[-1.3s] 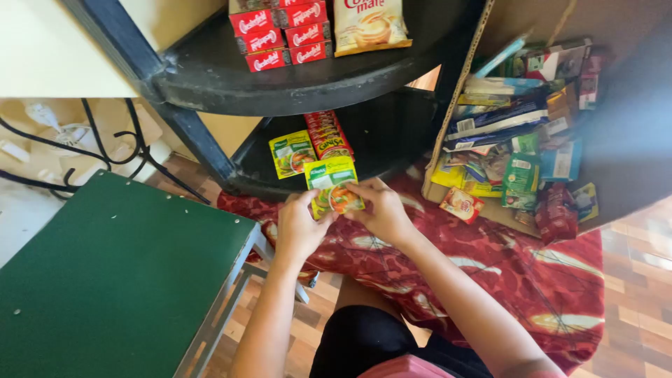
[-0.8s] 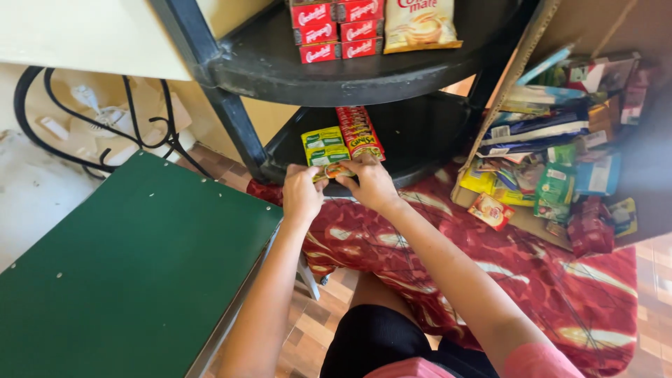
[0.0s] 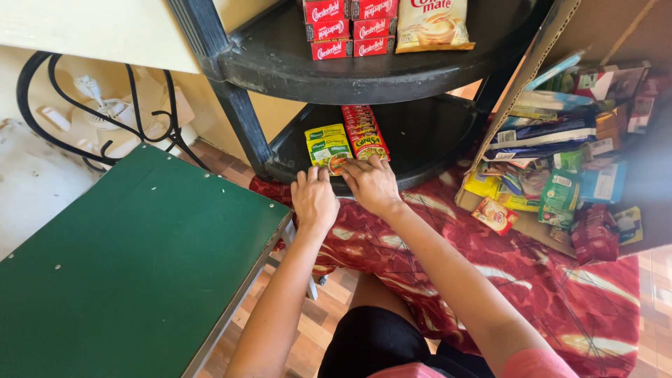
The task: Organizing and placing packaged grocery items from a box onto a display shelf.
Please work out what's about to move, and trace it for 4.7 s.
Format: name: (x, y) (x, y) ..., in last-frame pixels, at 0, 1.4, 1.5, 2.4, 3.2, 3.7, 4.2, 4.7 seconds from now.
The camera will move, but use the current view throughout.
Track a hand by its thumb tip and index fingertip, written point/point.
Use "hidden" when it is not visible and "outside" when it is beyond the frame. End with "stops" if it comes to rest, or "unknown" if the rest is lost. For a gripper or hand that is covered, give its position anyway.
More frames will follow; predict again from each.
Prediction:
yellow-green Knorr Sinigang sachet: (331, 158) (328, 152) (328, 151) (317, 144) stops
yellow-green Knorr Sinigang sachet: (483, 185) (483, 185) (483, 185) (483, 185) (483, 185) (526, 185) (510, 226) (539, 220)
left hand: (325, 186)/(324, 171) (330, 208)/(322, 165) (331, 204)/(324, 164) (391, 197)/(384, 163) (507, 217)/(511, 204) (522, 189)/(520, 193) (518, 209)/(514, 217) (537, 213)/(519, 233)
right hand: (344, 175)/(344, 166) (339, 177)/(337, 161) (339, 177)/(337, 164) (395, 175)/(392, 162) (535, 218)/(540, 202) (512, 221)/(541, 194) (519, 234)/(511, 231) (544, 229)/(534, 221)

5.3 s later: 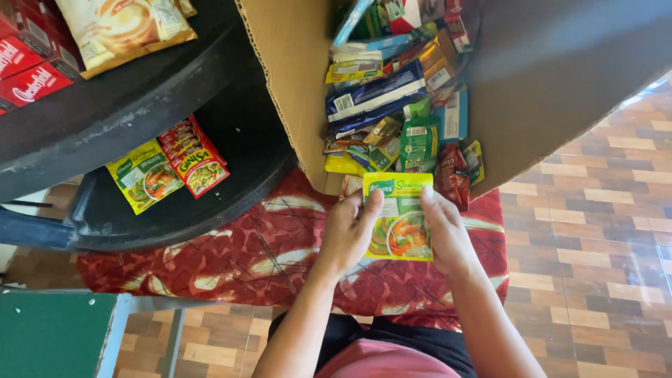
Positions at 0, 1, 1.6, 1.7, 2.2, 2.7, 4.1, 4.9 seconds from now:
yellow-green Knorr Sinigang sachet: (398, 216) (398, 215) (406, 225) (402, 227) (405, 216) (396, 193) (394, 219) (396, 238)
left hand: (380, 195)/(385, 214) (389, 196)/(386, 208) (388, 205)/(375, 231) (392, 194)/(390, 205) (409, 223)/(402, 218) (391, 210)/(392, 210) (380, 203)/(375, 227) (381, 195)/(380, 221)
right hand: (425, 191)/(401, 191) (414, 201)/(399, 196) (426, 196)/(411, 195) (423, 197)/(405, 196) (436, 186)/(404, 190) (418, 208)/(404, 206) (409, 213)/(398, 203) (408, 205)/(393, 210)

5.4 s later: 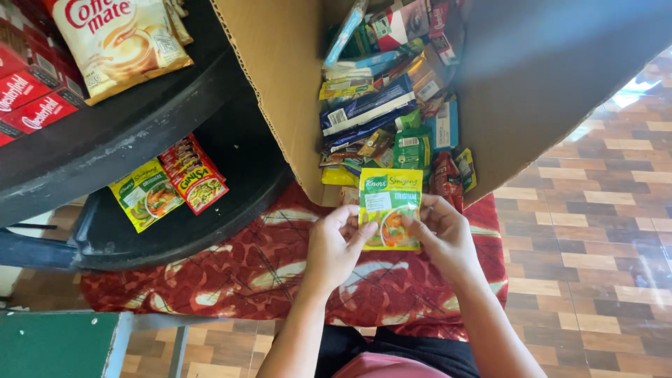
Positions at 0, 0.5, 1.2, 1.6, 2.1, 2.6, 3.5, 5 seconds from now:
yellow-green Knorr Sinigang sachet: (390, 209) (385, 213) (304, 228) (208, 247) (163, 228) (164, 224) (151, 226) (157, 223)
left hand: (376, 223)/(374, 217) (386, 219)/(367, 208) (304, 241)/(277, 238) (205, 263)/(178, 268) (166, 253)/(152, 250) (177, 257)/(155, 246) (164, 261)/(149, 247) (166, 263)/(150, 243)
right hand: (406, 218)/(407, 201) (396, 222)/(408, 201) (316, 240)/(322, 216) (217, 263)/(220, 231) (173, 248)/(175, 238) (181, 236)/(174, 226) (169, 253)/(165, 241) (171, 251)/(163, 228)

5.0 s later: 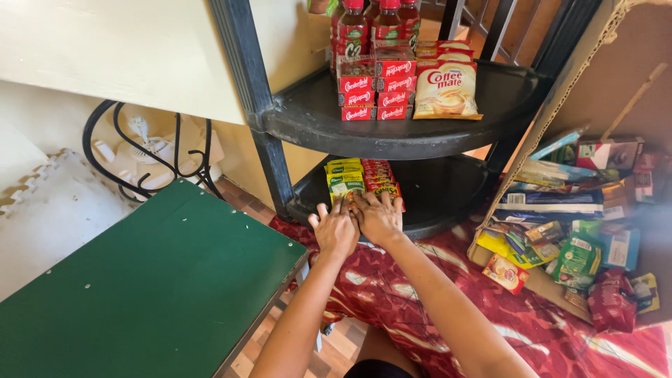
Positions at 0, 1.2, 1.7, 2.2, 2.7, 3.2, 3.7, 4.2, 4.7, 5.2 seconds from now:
yellow-green Knorr Sinigang sachet: (348, 191) (333, 183) stops
yellow-green Knorr Sinigang sachet: (525, 250) (525, 250) (525, 242) (526, 234) (526, 226) (552, 218) (526, 219) (524, 272) (526, 264) (536, 276)
left hand: (348, 216)/(343, 199) (416, 225)/(411, 213) (519, 257)/(524, 241) (502, 252)/(505, 242) (516, 242)/(514, 239) (520, 222)/(520, 222) (497, 216)/(502, 216) (517, 236)/(516, 231) (517, 258)/(515, 272) (539, 282)/(527, 268)
right hand: (355, 210)/(355, 194) (422, 219)/(422, 205) (538, 244)/(536, 232) (535, 253)/(534, 236) (537, 257)/(551, 235) (539, 247)/(586, 234) (487, 264)/(486, 262) (538, 275)/(520, 265) (558, 284)/(530, 273) (547, 284)/(528, 281)

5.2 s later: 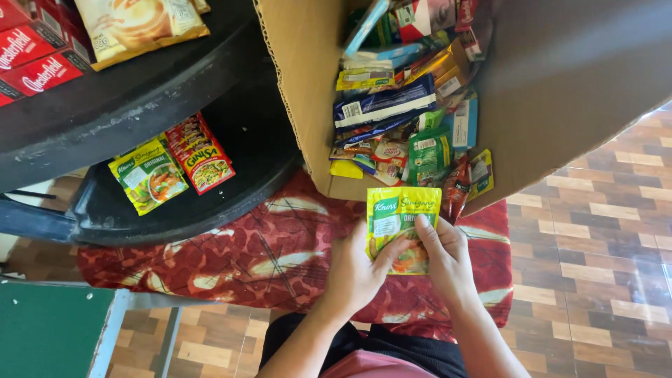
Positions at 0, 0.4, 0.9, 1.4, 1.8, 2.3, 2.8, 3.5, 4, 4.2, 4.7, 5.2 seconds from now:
yellow-green Knorr Sinigang sachet: (403, 230) (398, 248) (392, 236) (402, 225) (402, 240) (398, 252) (392, 263) (394, 224) (399, 232) (404, 219) (392, 229) (398, 254)
left hand: (406, 241)/(392, 224) (382, 225)/(385, 224) (367, 203)/(377, 211) (391, 260)/(393, 255) (388, 251)/(388, 254) (390, 240)/(387, 238) (374, 220)/(374, 233) (377, 223)/(381, 220) (377, 230)/(380, 238) (389, 248)/(386, 234) (384, 225)/(388, 217) (377, 223)/(375, 249)
right hand: (422, 221)/(405, 222) (430, 216)/(412, 222) (409, 234)/(397, 227) (399, 250)/(406, 217) (418, 229)/(397, 228) (414, 226)/(400, 216) (421, 226)/(398, 232) (402, 238)/(397, 215) (428, 223)/(411, 215) (426, 223)/(417, 206) (409, 227)/(399, 216) (411, 229)/(398, 226)

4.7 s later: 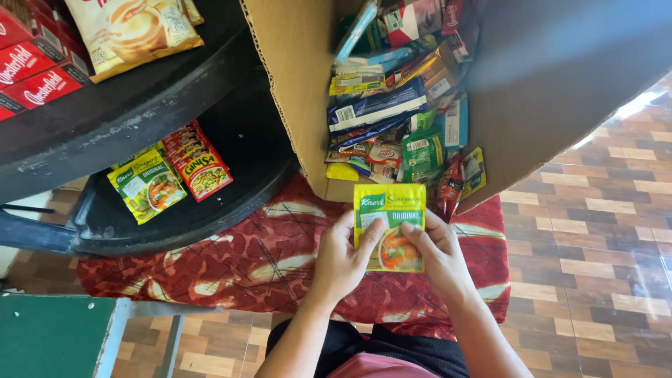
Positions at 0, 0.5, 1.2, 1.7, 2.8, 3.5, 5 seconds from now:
yellow-green Knorr Sinigang sachet: (390, 228) (396, 253) (387, 231) (379, 233) (191, 225) (162, 211) (142, 206)
left hand: (382, 224)/(385, 216) (375, 223)/(373, 249) (370, 250)/(368, 232) (361, 253)/(355, 234) (185, 248)/(180, 247) (157, 224)/(147, 223) (175, 261)/(149, 226)
right hand: (407, 226)/(396, 216) (409, 228)/(396, 225) (406, 246)/(411, 213) (398, 246)/(404, 212) (227, 226)/(220, 201) (194, 216)/(185, 211) (182, 235)/(172, 217)

